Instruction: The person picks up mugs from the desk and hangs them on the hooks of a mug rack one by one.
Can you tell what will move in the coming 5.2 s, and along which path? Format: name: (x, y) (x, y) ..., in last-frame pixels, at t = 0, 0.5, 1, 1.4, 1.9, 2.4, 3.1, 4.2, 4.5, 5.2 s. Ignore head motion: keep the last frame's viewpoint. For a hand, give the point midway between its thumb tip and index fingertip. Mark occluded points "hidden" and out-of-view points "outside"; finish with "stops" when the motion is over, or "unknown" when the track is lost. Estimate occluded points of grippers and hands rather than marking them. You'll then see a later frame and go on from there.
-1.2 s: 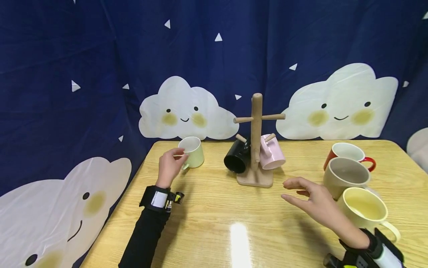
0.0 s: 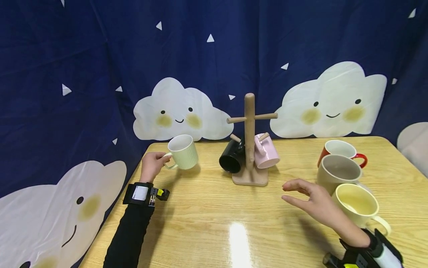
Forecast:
light green ribbed mug: (183, 153) (212, 172) (257, 202) (260, 208) (262, 208) (271, 201) (271, 175) (264, 171) stops
left hand: (172, 156) (196, 173) (239, 194) (243, 198) (244, 198) (235, 192) (233, 195) (234, 198) stops
right hand: (283, 193) (279, 193) (289, 183) (287, 180) (264, 194) (272, 192) (276, 166) (271, 166) (271, 167) (287, 161)

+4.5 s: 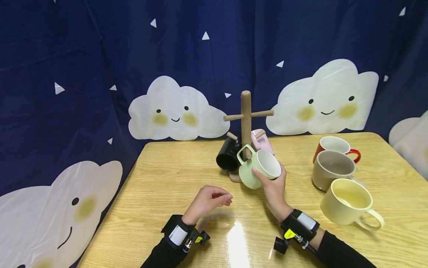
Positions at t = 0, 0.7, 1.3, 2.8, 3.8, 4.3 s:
pale yellow mug: (347, 202) (347, 202) (347, 202) hidden (248, 208) (236, 199)
left hand: (233, 197) (233, 197) (234, 196) (228, 195) (227, 183) (240, 191)
right hand: (267, 165) (284, 158) (296, 151) unknown

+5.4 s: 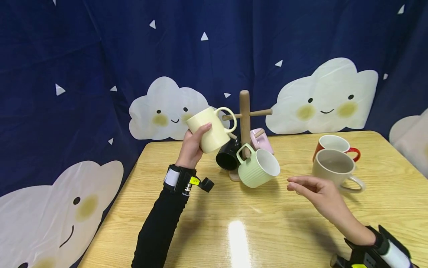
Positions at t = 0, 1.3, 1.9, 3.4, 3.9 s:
pale yellow mug: (209, 130) (229, 134) stops
left hand: (210, 122) (227, 128) (222, 126) (212, 177) (217, 179)
right hand: (292, 183) (290, 194) (291, 193) (280, 106) (243, 100)

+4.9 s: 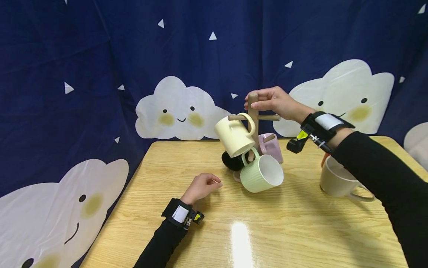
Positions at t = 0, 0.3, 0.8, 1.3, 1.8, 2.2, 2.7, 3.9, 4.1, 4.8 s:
large gray-beige mug: (338, 178) (338, 178) (338, 178) (338, 178) (338, 178) (338, 178) (338, 178) (340, 182) (328, 186) (273, 210)

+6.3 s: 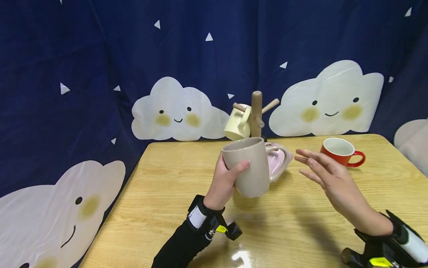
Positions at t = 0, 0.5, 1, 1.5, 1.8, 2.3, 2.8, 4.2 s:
large gray-beige mug: (248, 167) (244, 148) (241, 143) (240, 140) (240, 139) (245, 141) (249, 142) (250, 144)
left hand: (246, 152) (237, 134) (234, 131) (234, 129) (234, 130) (239, 137) (237, 141) (211, 140)
right hand: (302, 159) (314, 158) (325, 157) (328, 158) (326, 161) (323, 167) (320, 171) (323, 169)

